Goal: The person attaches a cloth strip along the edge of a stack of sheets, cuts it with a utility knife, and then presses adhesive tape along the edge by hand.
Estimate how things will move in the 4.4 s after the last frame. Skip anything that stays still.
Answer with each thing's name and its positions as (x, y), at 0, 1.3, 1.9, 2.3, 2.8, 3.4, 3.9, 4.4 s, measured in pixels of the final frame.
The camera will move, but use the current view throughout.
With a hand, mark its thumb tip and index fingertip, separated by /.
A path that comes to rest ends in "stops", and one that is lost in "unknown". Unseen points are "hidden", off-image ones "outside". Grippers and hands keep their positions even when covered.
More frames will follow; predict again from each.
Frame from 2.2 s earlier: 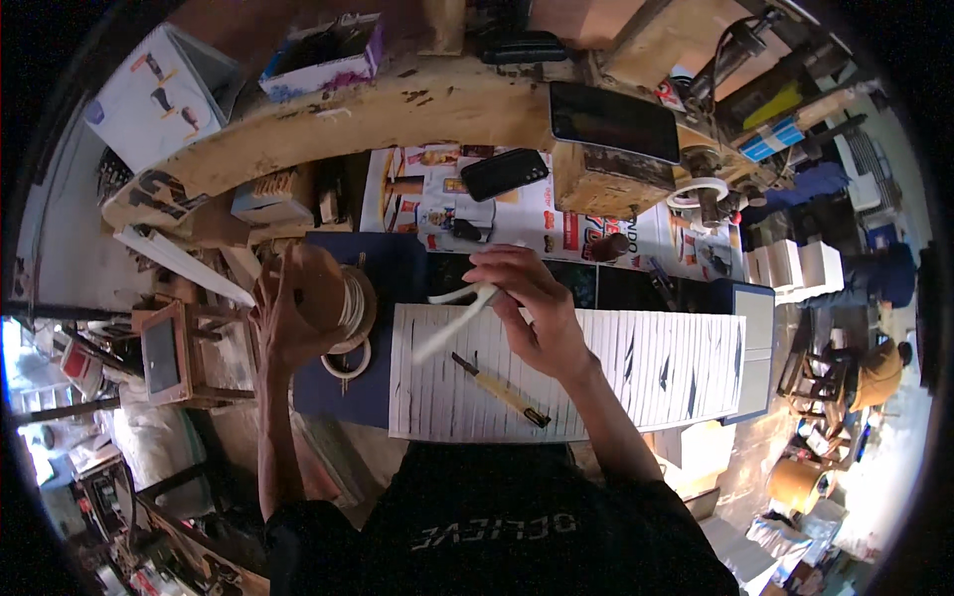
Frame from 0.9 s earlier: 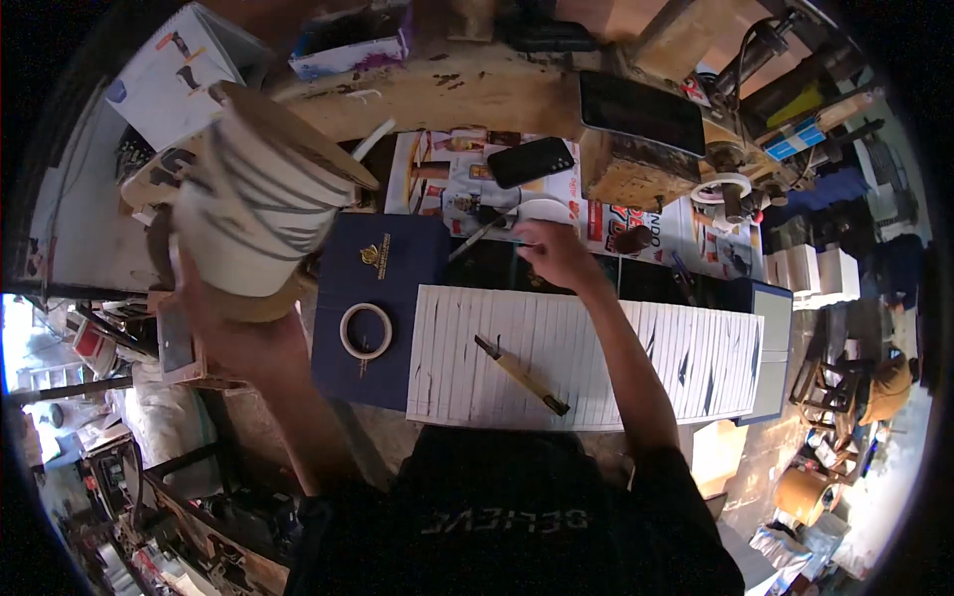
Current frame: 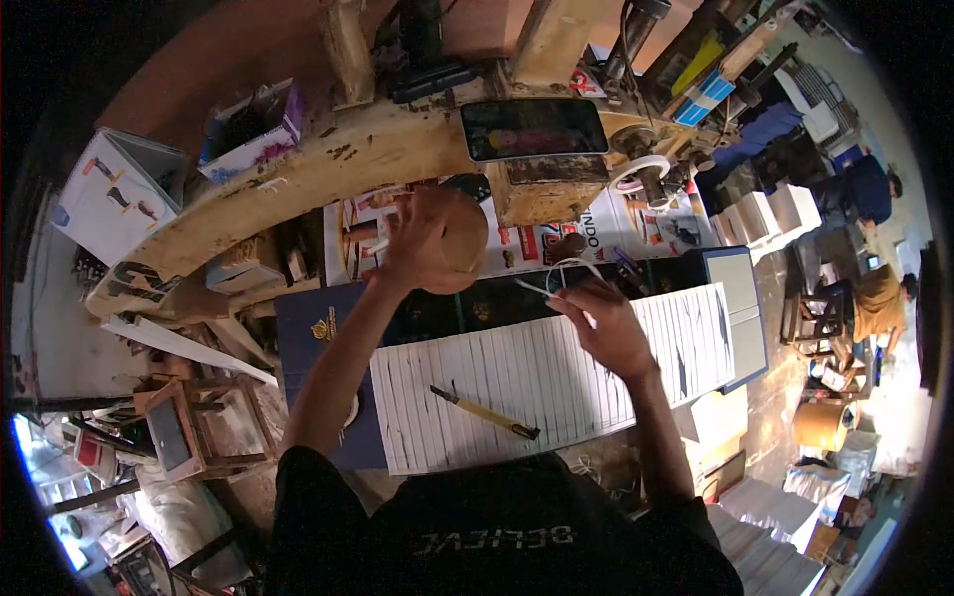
white cloth strip: (566, 268) (569, 131) (474, 334) (482, 345) (481, 350) (485, 376) (469, 374) (394, 423)
left hand: (466, 273)/(456, 194) (440, 419)/(350, 313) (486, 350)/(482, 332) (433, 357)/(455, 344) (478, 372)/(482, 358) (413, 397)/(403, 356) (231, 344)/(241, 287) (200, 401)/(191, 318)
right hand: (557, 312)/(560, 302) (548, 160)/(539, 133) (516, 374)/(490, 381) (519, 395)/(494, 390) (522, 386)/(515, 354) (575, 367)/(565, 341) (747, 481)/(754, 485) (449, 469)/(438, 426)

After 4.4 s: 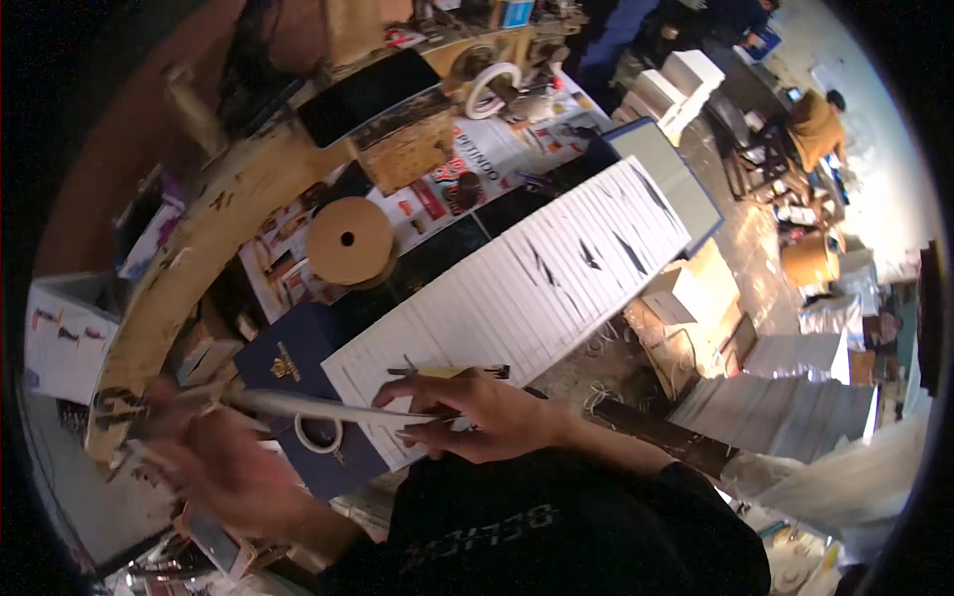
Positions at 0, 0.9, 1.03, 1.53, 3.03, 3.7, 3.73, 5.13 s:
white cloth strip: (343, 413) (421, 310) (449, 291) (500, 302) (502, 241) (623, 186) (623, 186) (616, 180)
left hand: (169, 458)/(142, 393) (257, 469)/(250, 457) (284, 443)/(279, 432) (377, 494)/(361, 495) (493, 265)/(474, 236) (617, 196)/(613, 182) (617, 196)/(612, 184) (611, 189)/(606, 182)
right hand: (418, 438)/(389, 400) (546, 213)/(540, 209) (573, 185)/(567, 184) (586, 175)/(574, 163) (486, 72)/(479, 5) (637, 189)/(630, 177) (638, 188)/(631, 177) (637, 176)/(633, 167)

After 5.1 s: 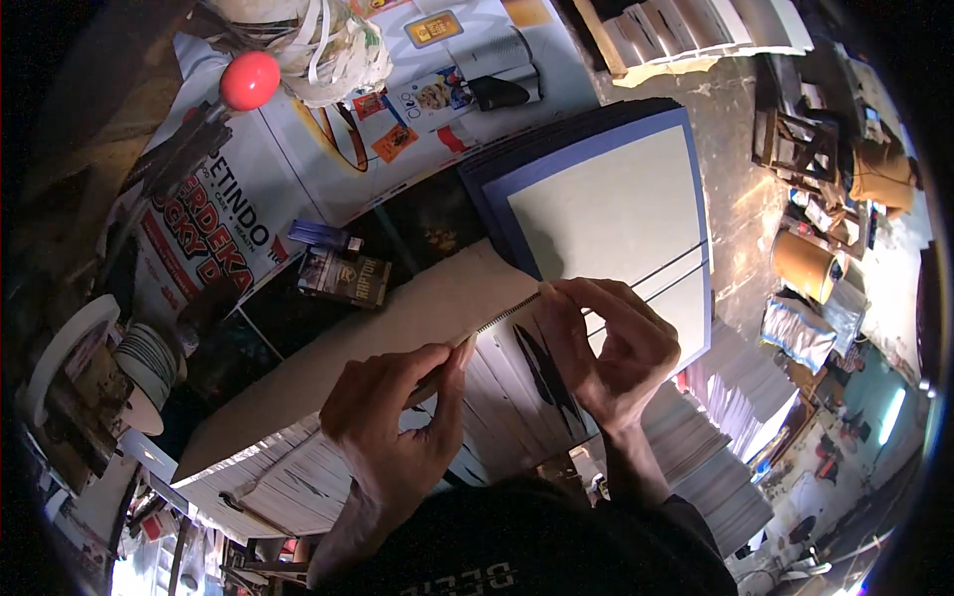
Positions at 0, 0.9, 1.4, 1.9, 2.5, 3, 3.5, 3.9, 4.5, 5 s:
white cloth strip: (484, 328) (484, 344) (513, 359) (486, 341) (485, 336) (483, 334) (446, 355) (429, 360) (405, 388) (379, 393)
left hand: (458, 360)/(444, 351) (463, 380)/(452, 364) (478, 393)/(470, 375) (456, 375)/(444, 364) (458, 368)/(445, 355) (459, 366)/(447, 349) (407, 393)/(392, 366) (411, 394)/(399, 365) (384, 421)/(370, 403) (359, 421)/(348, 405)
right hand: (558, 300)/(560, 278) (551, 298)/(558, 273) (566, 323)/(586, 300) (558, 294)/(549, 281) (566, 293)/(551, 279) (550, 299)/(543, 275) (532, 312)/(526, 282) (507, 327)/(496, 311) (469, 353)/(455, 337) (453, 364)/(427, 354)

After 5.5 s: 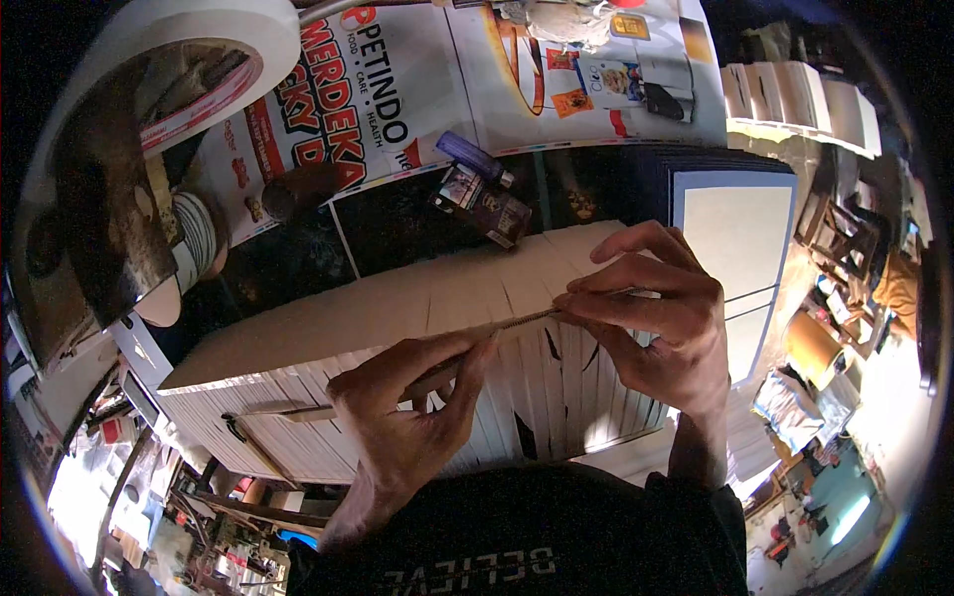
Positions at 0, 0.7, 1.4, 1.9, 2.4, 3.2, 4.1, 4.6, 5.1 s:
white cloth strip: (507, 323) (510, 320) (418, 342) (402, 341) (382, 344) (320, 357) (298, 359) (277, 366) (271, 364)
left hand: (480, 352)/(475, 332) (480, 349)/(472, 330) (356, 367)/(346, 346) (360, 365)/(353, 341) (368, 375)/(360, 354) (283, 379)/(274, 362) (281, 376)/(264, 366) (252, 381)/(235, 366) (251, 378)/(236, 365)
right hand: (577, 320)/(570, 304) (583, 314)/(575, 299) (509, 333)/(496, 322) (484, 333)/(462, 319) (427, 344)/(397, 334) (383, 347)/(360, 338) (347, 362)/(321, 352) (339, 365)/(300, 355) (316, 365)/(288, 356)

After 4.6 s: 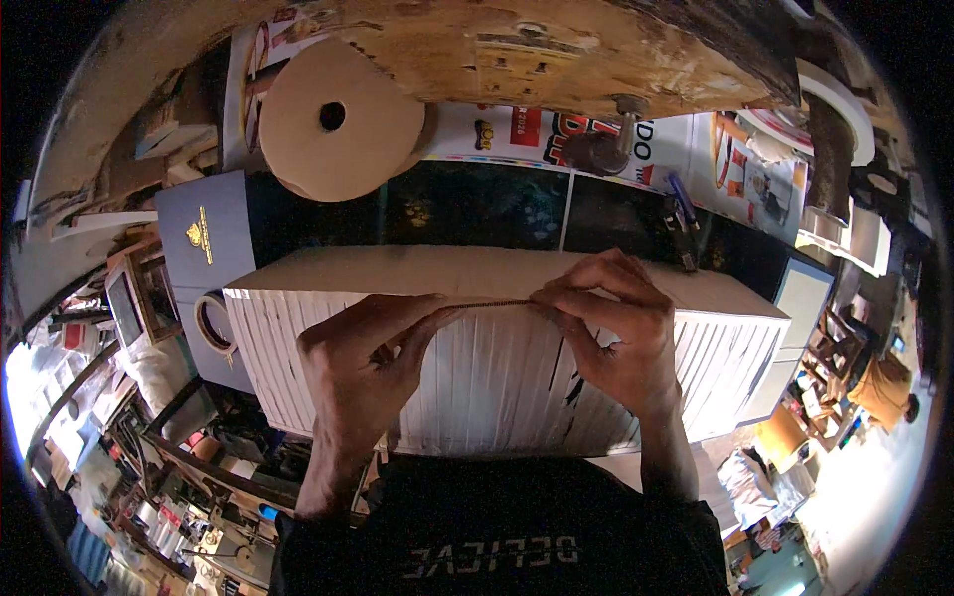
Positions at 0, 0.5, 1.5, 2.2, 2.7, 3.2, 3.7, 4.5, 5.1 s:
white cloth strip: (499, 302) (478, 299) (442, 296) (436, 300) (417, 294) (440, 304) (520, 322) (502, 334) (523, 340)
left hand: (439, 313)/(437, 286) (436, 309)/(424, 287) (408, 316)/(387, 274) (389, 304)/(352, 279) (388, 301)/(351, 277) (388, 302)/(354, 281) (412, 288)/(363, 260) (409, 313)/(355, 268) (385, 318)/(351, 230)
right hand: (566, 322)/(545, 298) (539, 314)/(523, 296) (512, 303)/(498, 284) (520, 300)/(492, 283) (506, 301)/(470, 278) (439, 320)/(419, 286) unknown

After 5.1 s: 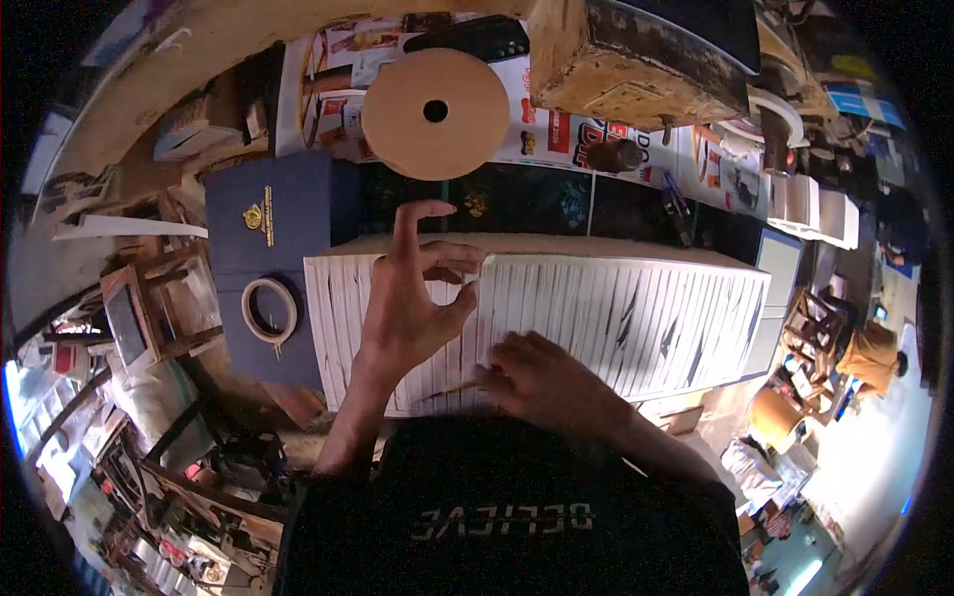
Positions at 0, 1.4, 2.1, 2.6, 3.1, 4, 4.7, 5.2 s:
cardboard spool of white cloth ribbon: (435, 113) (435, 113) (435, 113) (435, 113) (435, 113) (435, 113) (439, 111) (390, 159)
yellow utility knife: (465, 386) (527, 316) (535, 317) (533, 315) (536, 315) (708, 252) (769, 258) (654, 292)
left hand: (471, 284)/(447, 206) (476, 292)/(484, 245) (502, 294)/(479, 253) (489, 258)/(473, 252) (490, 224)/(470, 236) (479, 251)/(474, 243) (473, 177)/(422, 49) (401, 217)/(299, 95)
right hand: (506, 394)/(487, 369) (523, 358)/(534, 325) (528, 354)/(539, 325) (529, 352)/(539, 324) (531, 349)/(543, 319) (672, 253)/(695, 268) (753, 259)/(750, 271) (664, 312)/(675, 299)

